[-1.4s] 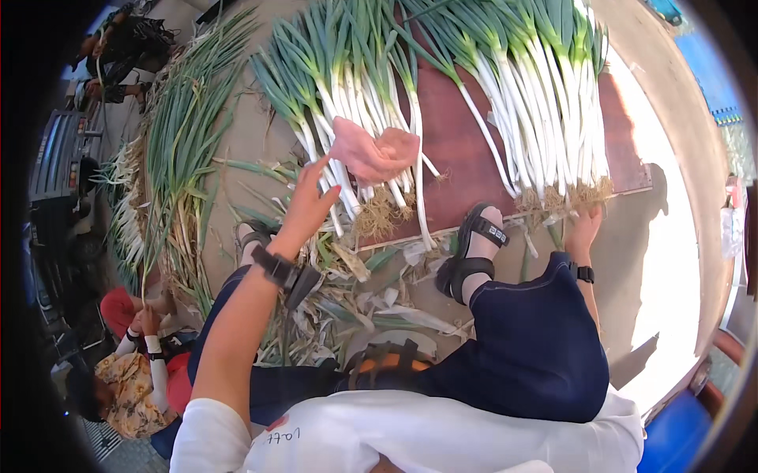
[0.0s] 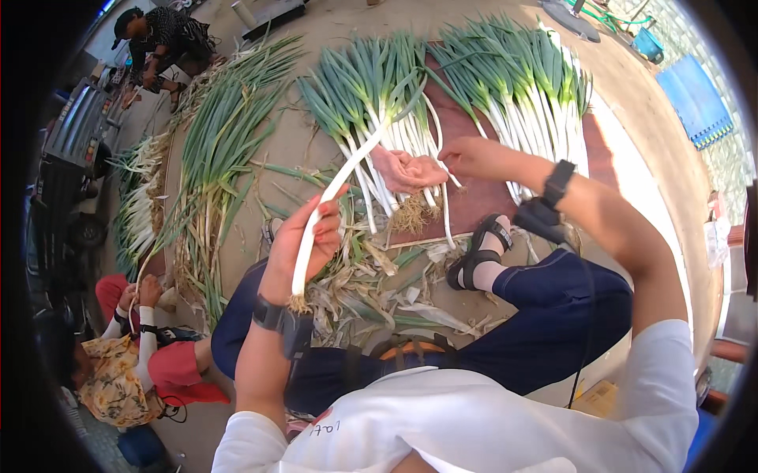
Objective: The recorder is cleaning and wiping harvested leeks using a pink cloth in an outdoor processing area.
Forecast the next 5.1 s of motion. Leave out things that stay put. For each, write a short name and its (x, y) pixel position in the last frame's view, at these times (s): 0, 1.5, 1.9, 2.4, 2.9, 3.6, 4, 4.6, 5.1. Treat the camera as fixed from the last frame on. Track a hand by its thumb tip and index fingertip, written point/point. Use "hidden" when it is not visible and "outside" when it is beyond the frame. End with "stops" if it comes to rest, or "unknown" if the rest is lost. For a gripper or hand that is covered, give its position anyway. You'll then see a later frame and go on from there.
pink cloth: (409, 170) (381, 244) (399, 209) (431, 174) (503, 123) (426, 124) (389, 210) (435, 189) (419, 185)
thick leek with roots: (346, 171) (405, 206) (386, 238) (389, 234) (394, 236) (411, 184) (381, 183) (386, 182) (398, 179)
left hand: (318, 199)/(347, 193) (358, 298)/(353, 282) (352, 317)/(350, 298) (309, 355)/(307, 340) (266, 356)/(283, 353) (355, 306)/(372, 311) (368, 247)/(382, 252) (370, 257)/(388, 260) (388, 269)/(400, 278)
right hand: (449, 173)/(436, 162) (358, 266)/(356, 247) (387, 202)/(381, 199) (438, 156)/(437, 156) (524, 114)/(516, 108) (456, 107)/(446, 116) (393, 197)/(380, 211) (419, 213)/(433, 186) (413, 203)/(406, 201)

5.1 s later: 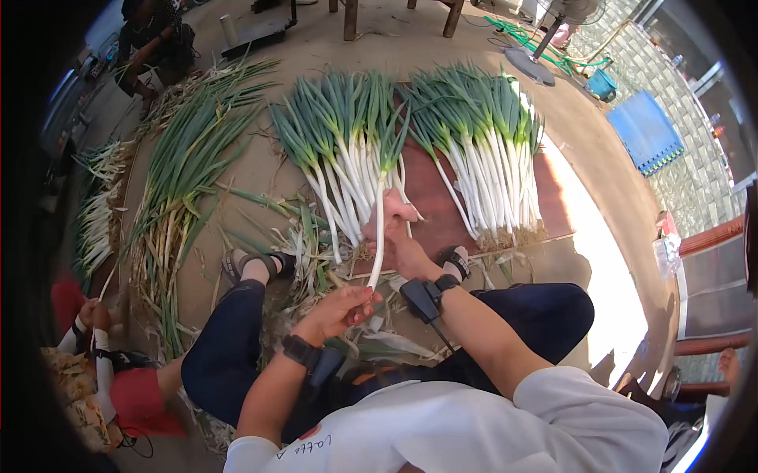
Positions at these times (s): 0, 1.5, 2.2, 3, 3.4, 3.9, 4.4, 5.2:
pink cloth: (392, 215) (458, 207) (405, 209) (397, 210) (398, 211) (392, 215) (390, 206) (386, 221)
thick leek with roots: (380, 207) (556, 129) (506, 186) (499, 189) (499, 189) hidden hidden hidden
slender leek with roots: (402, 189) (402, 189) (402, 189) (402, 189) (402, 189) (402, 189) (402, 179) (379, 198)
left hand: (368, 290)/(378, 299) (547, 88)/(547, 96) (400, 221)/(396, 209) (381, 238)/(389, 221) (384, 238)/(393, 220) (373, 238)/(377, 219) (370, 224)/(367, 216) (392, 228)/(398, 229)
right hand: (387, 232)/(378, 230) (578, 180)/(566, 177) (514, 225)/(515, 220) (511, 231)/(513, 229) (523, 241)/(524, 239) (524, 238)/(525, 240) (432, 225)/(430, 223) (431, 344)/(419, 333)

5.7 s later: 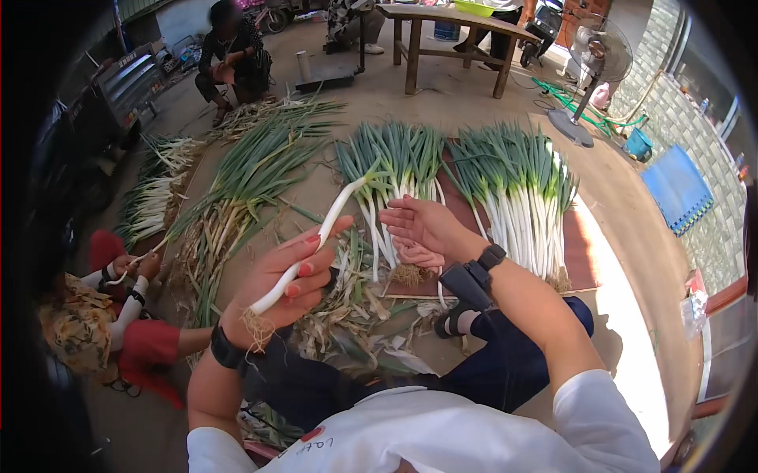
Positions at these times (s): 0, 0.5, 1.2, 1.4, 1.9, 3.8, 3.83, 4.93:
pink cloth: (417, 252) (417, 252) (413, 236) (408, 235) (408, 257) (412, 217) (412, 214) (386, 281)
slender leek with roots: (336, 207) (351, 208) (374, 224) (375, 223) (378, 226) (401, 240) (400, 240) (395, 229)
left hand: (314, 237)/(347, 224) (343, 259)/(366, 241) (368, 288)/(373, 288) (372, 297)/(378, 294) (379, 288)/(384, 291) (333, 345)/(338, 360) (334, 344)/(341, 357) (380, 295)/(373, 313)
right hand: (407, 200)/(392, 206) (365, 194)/(355, 196) (424, 252)/(428, 240) (409, 256)/(411, 234) (429, 248)/(415, 250) (423, 203)/(413, 206) (428, 201)/(414, 203) (390, 278)/(379, 284)

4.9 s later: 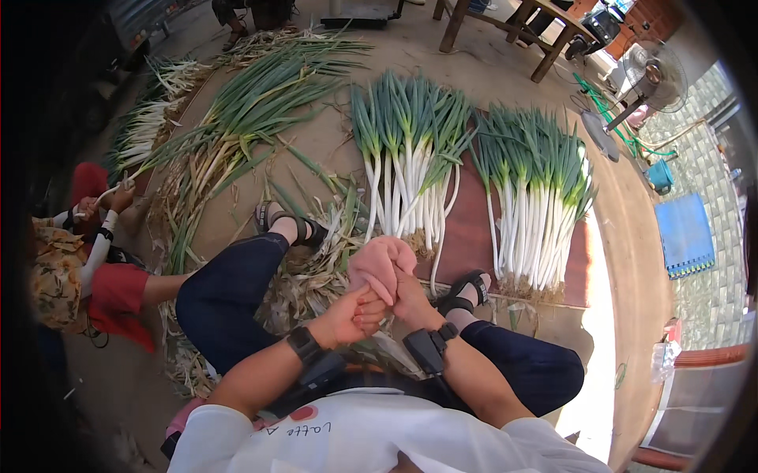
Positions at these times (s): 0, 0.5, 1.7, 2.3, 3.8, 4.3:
pink cloth: (381, 265) (386, 265) (456, 223) (456, 223) (431, 226) (449, 237)
slender leek with roots: (407, 215) (411, 218) (439, 224) (521, 269) (536, 244) hidden
left hand: (372, 282)/(360, 303) (376, 286)/(377, 291) (384, 297)/(396, 289) (466, 272)/(460, 286) (477, 224)/(479, 214) (475, 236)/(475, 232)
right hand: (386, 262)/(372, 266) (391, 266)/(389, 259) (437, 242)/(426, 239) (508, 316)/(493, 303) (534, 290)/(538, 288) (513, 273)/(519, 258)

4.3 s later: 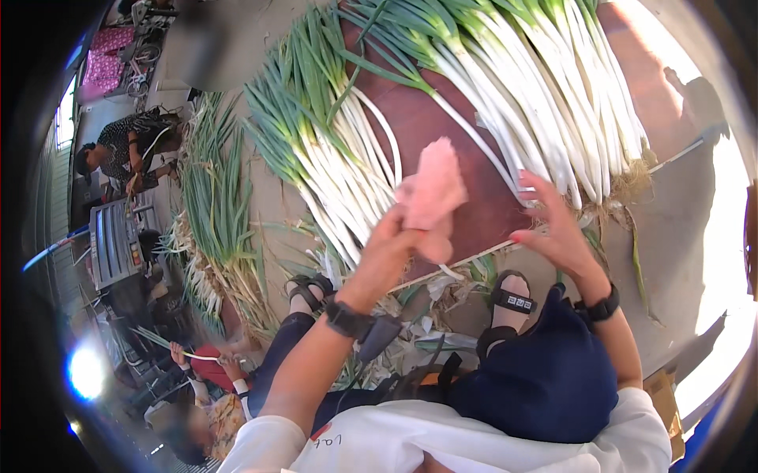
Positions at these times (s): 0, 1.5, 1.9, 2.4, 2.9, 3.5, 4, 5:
pink cloth: (431, 195) outside (346, 309) (378, 264) (362, 285) (404, 207) (325, 323) (343, 326)
rootless leek: hidden (304, 288) (317, 285) (366, 307) (358, 315) (369, 334) (335, 343) (348, 319)
left hand: (421, 227)/(425, 209) (316, 331)/(327, 325) (352, 346)/(358, 343) (355, 390)/(364, 385) (346, 380)/(348, 376) (338, 424)/(352, 430) (337, 393)/(358, 395) (342, 381)/(352, 379)

